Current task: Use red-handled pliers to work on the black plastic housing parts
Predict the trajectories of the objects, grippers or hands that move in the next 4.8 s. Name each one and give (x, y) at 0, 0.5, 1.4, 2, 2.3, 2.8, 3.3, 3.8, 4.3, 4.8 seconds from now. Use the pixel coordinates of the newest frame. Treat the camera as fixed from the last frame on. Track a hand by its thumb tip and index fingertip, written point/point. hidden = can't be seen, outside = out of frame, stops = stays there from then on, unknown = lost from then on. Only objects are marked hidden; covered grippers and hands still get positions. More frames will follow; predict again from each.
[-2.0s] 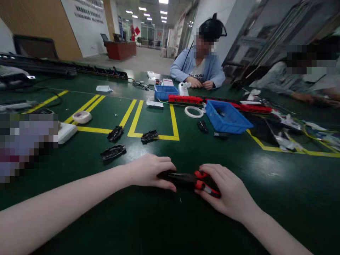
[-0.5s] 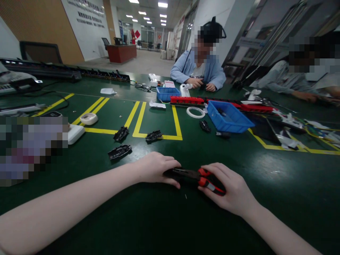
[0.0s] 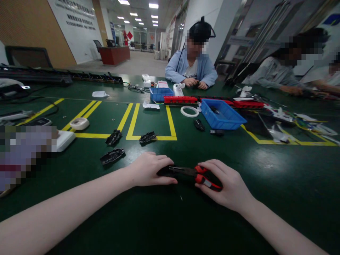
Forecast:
red-handled needle-nose pliers: (197, 175) (196, 177) (196, 177) (203, 175) (201, 183) (191, 165) (191, 161) (191, 159) stops
black plastic housing: (166, 171) (165, 172) (166, 173) (169, 174) (168, 172) (170, 164) (169, 165) stops
left hand: (176, 183)/(172, 168) (176, 185)/(174, 170) (174, 182)/(174, 168) (175, 183)/(175, 171) (175, 181)/(174, 169) (178, 168)/(175, 162) (178, 168)/(173, 164) (181, 171)/(176, 164) stops
right hand: (199, 181)/(198, 166) (199, 184)/(200, 168) (203, 183)/(198, 170) (212, 176)/(204, 165) (206, 179)/(198, 173) (197, 163)/(193, 160) (183, 167)/(192, 156) (190, 157)/(193, 155) (195, 154)/(195, 156) (195, 154)/(194, 156)

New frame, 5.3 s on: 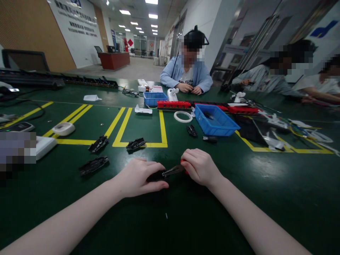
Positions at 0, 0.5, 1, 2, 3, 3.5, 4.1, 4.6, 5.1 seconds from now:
black plastic housing: (156, 177) (157, 180) (157, 175) (156, 177) (157, 172) stops
left hand: (168, 184)/(164, 174) (168, 187)/(164, 177) (168, 183)/(163, 172) (168, 185)/(164, 175) (168, 185)/(164, 166) (168, 185)/(163, 168) (168, 185)/(163, 168) (169, 186)/(163, 169) (169, 184)/(166, 162)
right hand: (181, 160)/(184, 166) (183, 159)/(184, 163) (176, 175)/(177, 158) (180, 163)/(181, 163) (183, 164)/(182, 163) stops

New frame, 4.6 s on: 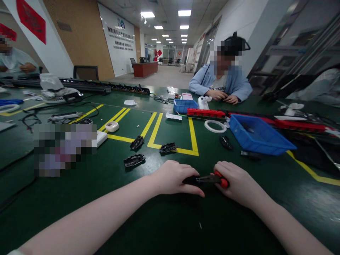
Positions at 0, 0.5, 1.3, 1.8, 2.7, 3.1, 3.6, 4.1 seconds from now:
black plastic housing: (191, 181) (191, 180) (190, 167) (191, 175) (191, 178) (190, 181) (190, 175) (188, 176)
left hand: (204, 198)/(196, 180) (205, 197)/(199, 173) (199, 182)/(195, 152) (200, 192)/(198, 158) (201, 196)/(198, 166) (203, 199)/(197, 170) (201, 189)/(196, 162) (201, 186)/(184, 174)

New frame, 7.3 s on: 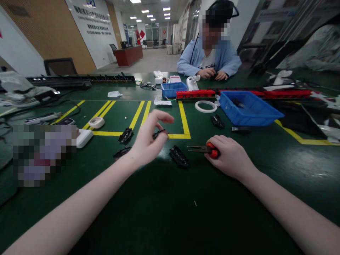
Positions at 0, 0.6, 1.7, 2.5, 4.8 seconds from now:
red-handled needle-nose pliers: (207, 149) (207, 154) (206, 158) (206, 155) (208, 146)
black plastic housing: (179, 157) (179, 158) (179, 161) (178, 159) (172, 157)
left hand: (171, 133)/(175, 125) (184, 168)/(184, 154) (185, 171)/(182, 158) (186, 165)/(186, 156) unknown
right hand: (208, 153)/(209, 150) (207, 155)/(207, 151) (207, 156)/(207, 154) (208, 155)/(208, 156) (177, 154)/(174, 158)

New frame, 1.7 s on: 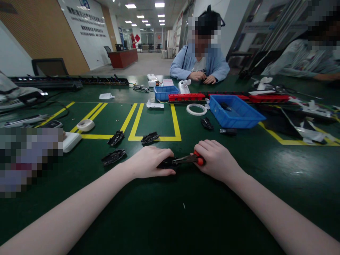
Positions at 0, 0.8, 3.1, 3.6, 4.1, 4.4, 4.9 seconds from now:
red-handled needle-nose pliers: (193, 159) (193, 156) (191, 147) stops
black plastic housing: (168, 163) (167, 160) (161, 159) (160, 157) (162, 155) (165, 161) (171, 178)
right hand: (196, 156)/(196, 155) (196, 156)/(197, 156) (166, 156)/(163, 159) (168, 157)/(166, 159) (174, 157)/(169, 159) (175, 165)/(172, 163) (181, 178)/(178, 176)

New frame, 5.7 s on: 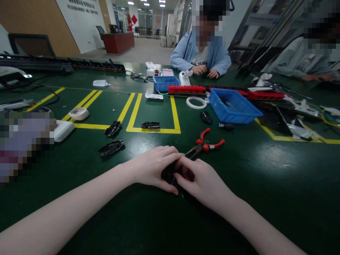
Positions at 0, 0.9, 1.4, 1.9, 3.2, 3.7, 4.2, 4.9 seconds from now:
black plastic housing: (172, 174) (172, 175) (172, 173) (171, 168) (167, 153) (167, 153) (167, 153) (168, 155)
left hand: (178, 194)/(185, 160) (178, 193)/(180, 169) (177, 191)/(178, 167) (178, 187)/(177, 162) (202, 208)/(206, 200) unknown
right hand: (177, 175)/(178, 175) (179, 176)/(183, 179) (179, 179)/(181, 182) (190, 162)/(184, 160) (203, 150)/(208, 143) (205, 154)/(205, 141) (206, 156)/(206, 140) (205, 157)/(204, 142)

